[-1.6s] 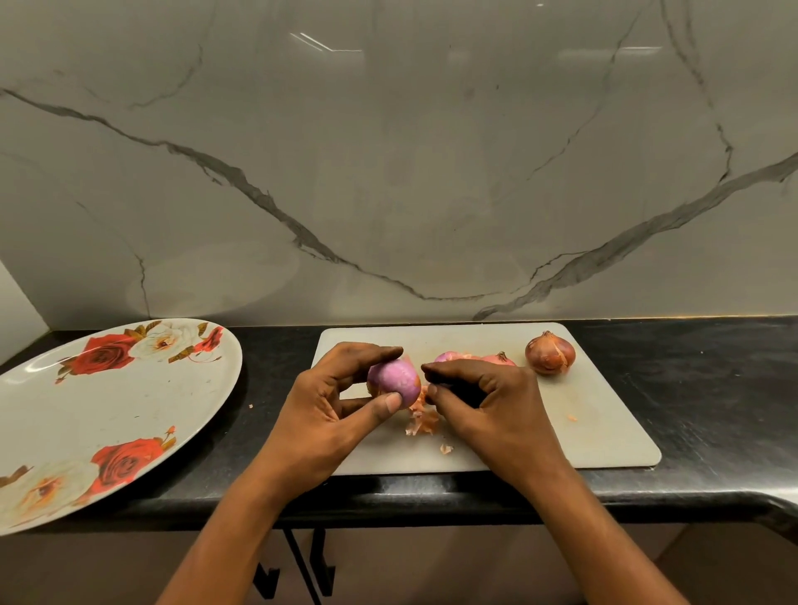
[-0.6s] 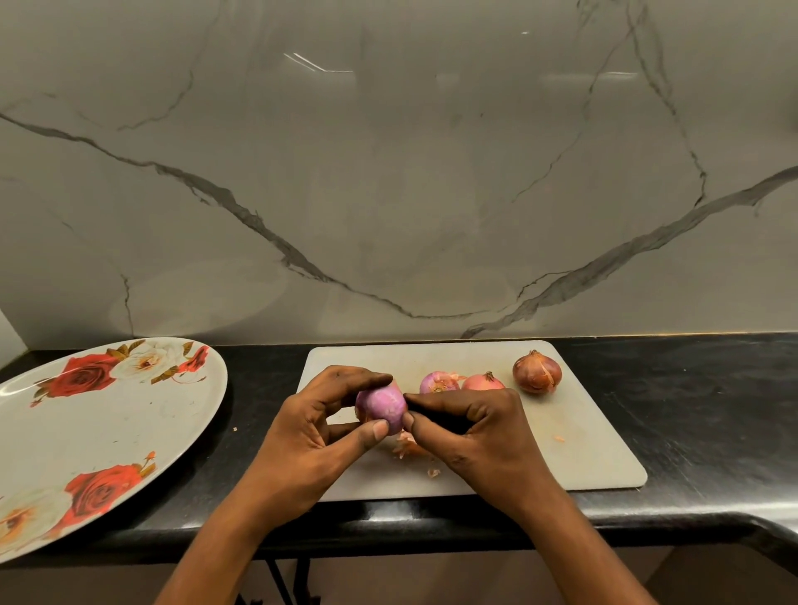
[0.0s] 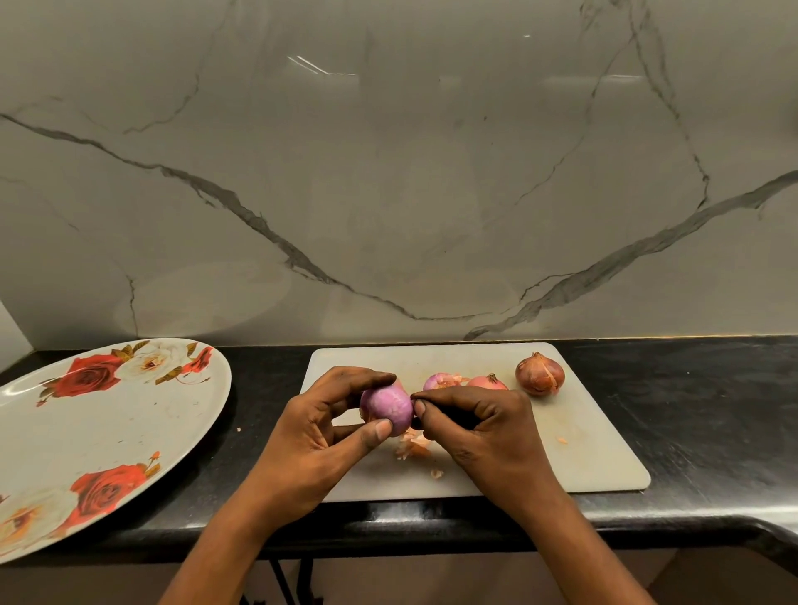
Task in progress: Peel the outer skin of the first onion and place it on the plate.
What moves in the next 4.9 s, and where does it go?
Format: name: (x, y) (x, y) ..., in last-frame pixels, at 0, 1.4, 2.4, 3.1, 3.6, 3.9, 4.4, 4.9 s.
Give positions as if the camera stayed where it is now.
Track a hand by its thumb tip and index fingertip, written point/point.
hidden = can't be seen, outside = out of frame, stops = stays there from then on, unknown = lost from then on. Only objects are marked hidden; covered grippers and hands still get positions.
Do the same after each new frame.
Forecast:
small purple onion: (388, 407) (391, 402) (392, 404) (390, 400) (385, 395) (379, 392) (390, 404) (387, 402)
left hand: (388, 429)/(392, 379) (391, 436)/(388, 373) (389, 435)/(385, 372) (386, 431)/(382, 366) (378, 424)/(377, 366) (373, 416)/(373, 369) (391, 434)/(380, 382) (389, 429)/(378, 378)
right hand: (423, 404)/(411, 393) (416, 411)/(406, 382) (427, 399)/(415, 380) (422, 395)/(414, 380) (436, 392)/(429, 387) (431, 404)/(427, 390) (415, 411)/(407, 382) (430, 404)/(413, 384)

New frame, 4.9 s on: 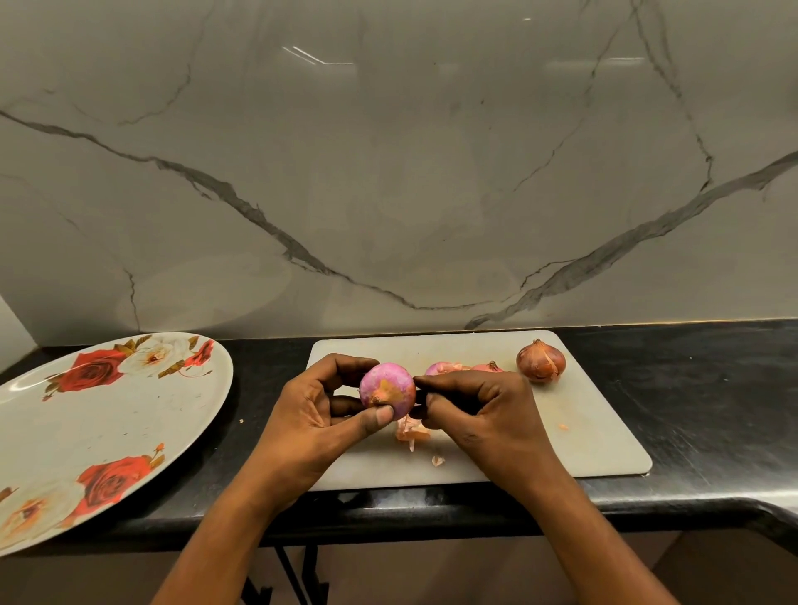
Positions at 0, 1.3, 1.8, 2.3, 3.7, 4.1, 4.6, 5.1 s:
left hand: (389, 418)/(378, 367) (392, 423)/(375, 375) (393, 424)/(371, 379) (387, 419)/(375, 365) (377, 411)/(372, 352) (393, 432)/(392, 368) stops
right hand: (430, 392)/(412, 372) (431, 393)/(413, 381) (424, 390)/(416, 391) (430, 391)/(426, 371) (430, 392)/(427, 378) (414, 399)/(410, 381) (423, 395)/(413, 398) (423, 396)/(412, 395)

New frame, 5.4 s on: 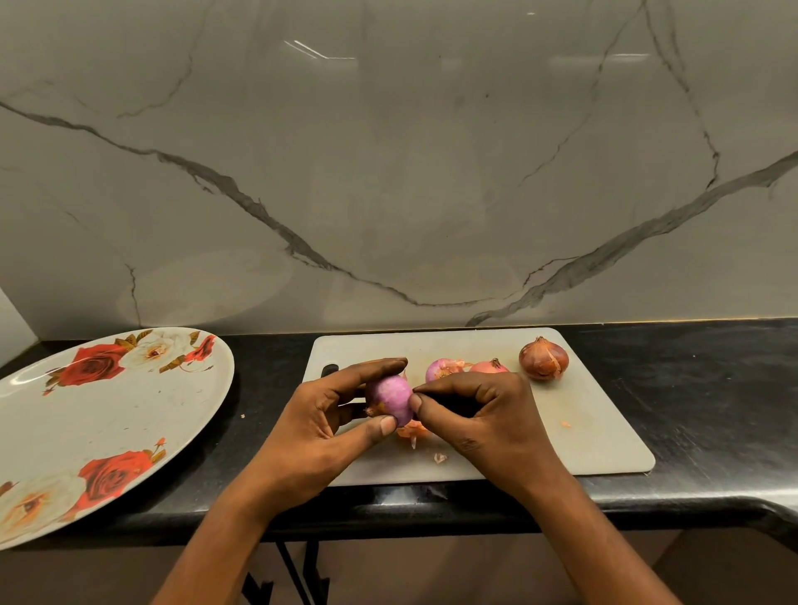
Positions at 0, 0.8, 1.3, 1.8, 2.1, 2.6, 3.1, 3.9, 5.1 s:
small purple onion: (390, 399) (390, 397) (388, 403) (377, 393) (380, 395) (386, 394) (371, 382) (390, 390) (386, 389)
left hand: (390, 424)/(397, 364) (386, 420)/(394, 367) (402, 424)/(398, 373) (379, 413)/(383, 357) (387, 418)/(382, 348) (378, 394)/(387, 342) (359, 369)/(372, 359) (389, 405)/(389, 363) (380, 397)/(384, 359)
right hand: (422, 395)/(412, 393) (423, 387)/(415, 385) (425, 385)/(420, 392) (428, 392)/(421, 385) (424, 393)/(412, 357) (422, 391)/(410, 382) (424, 393)/(415, 372) (410, 398)/(405, 371) (431, 388)/(425, 386)

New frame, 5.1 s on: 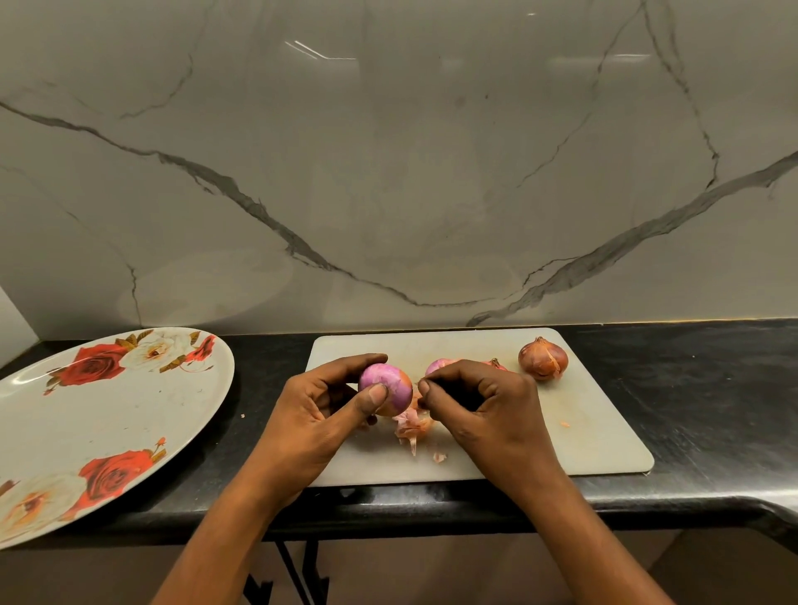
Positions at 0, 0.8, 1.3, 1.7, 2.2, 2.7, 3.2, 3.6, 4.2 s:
small purple onion: (385, 389) (387, 391) (391, 393) (387, 389) (389, 388) (377, 375) (385, 385) stops
left hand: (379, 397)/(383, 359) (387, 403)/(387, 365) (387, 406)/(390, 366) (382, 401)/(385, 362) (385, 401)/(391, 358) (366, 379)/(375, 344) (370, 384)/(379, 361) stops
right hand: (430, 388)/(424, 386) (417, 395)/(407, 378) (426, 391)/(415, 389) (419, 391)/(414, 375) (430, 381)/(425, 377) (432, 385)/(430, 375) (431, 385)/(419, 361) (407, 404)/(404, 364) (419, 396)/(409, 368)

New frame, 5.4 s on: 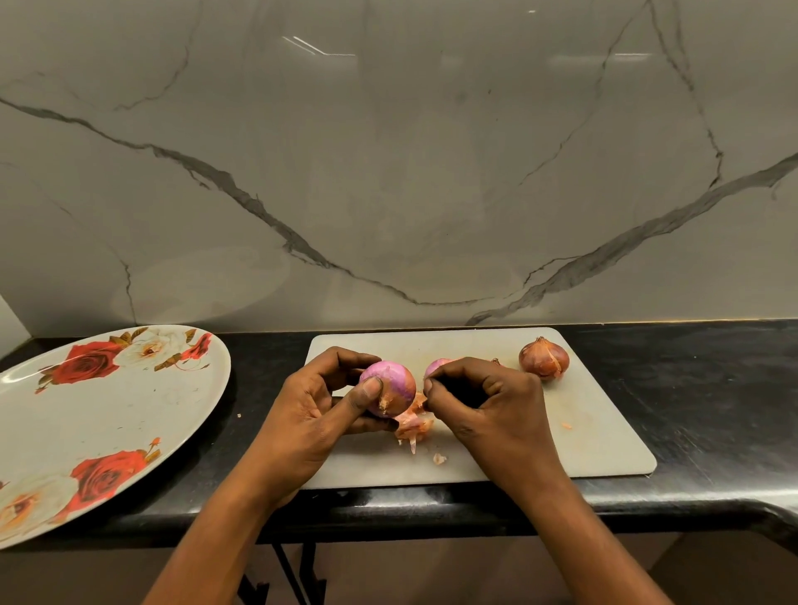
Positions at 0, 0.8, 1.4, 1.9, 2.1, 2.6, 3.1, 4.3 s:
small purple onion: (388, 388) (390, 395) (385, 388) (384, 386) (376, 383) (393, 393) (370, 374) (385, 390)
left hand: (371, 389)/(378, 368) (378, 393)/(388, 362) (375, 390)/(382, 361) (367, 381)/(381, 360) (355, 377)/(378, 352) (388, 399)/(390, 370) (344, 362)/(374, 345) (361, 375)/(385, 364)
right hand: (434, 385)/(427, 381) (420, 393)/(404, 369) (418, 395)/(410, 381) (432, 384)/(428, 379) (434, 382)/(432, 377) (430, 381)/(428, 386) (432, 388)/(429, 385) (422, 396)/(406, 367)

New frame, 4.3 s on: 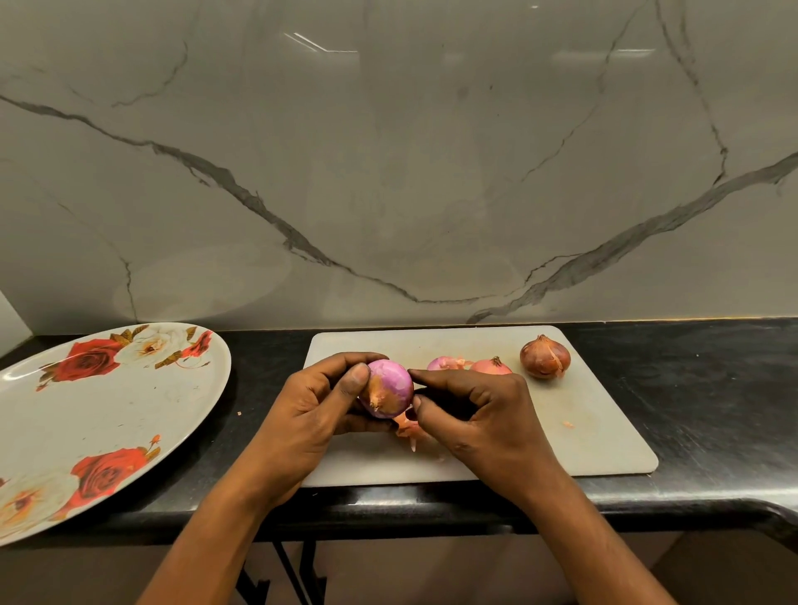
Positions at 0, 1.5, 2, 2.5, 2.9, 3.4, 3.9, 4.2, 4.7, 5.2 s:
left hand: (361, 374)/(385, 362) (362, 373)/(389, 365) (363, 376)/(391, 367) (359, 372)/(385, 358) (382, 399)/(385, 362) (364, 380)/(378, 360) (368, 381)/(376, 364) (377, 387)/(379, 367) (374, 388)/(384, 365) (362, 380)/(378, 356)
right hand: (422, 394)/(407, 365) (429, 389)/(415, 370) (427, 391)/(411, 370) (423, 390)/(415, 380) (429, 386)/(420, 385) (437, 381)/(432, 375) (419, 393)/(416, 374) (422, 395)/(411, 384) (433, 385)/(426, 385) (426, 392)/(422, 370)

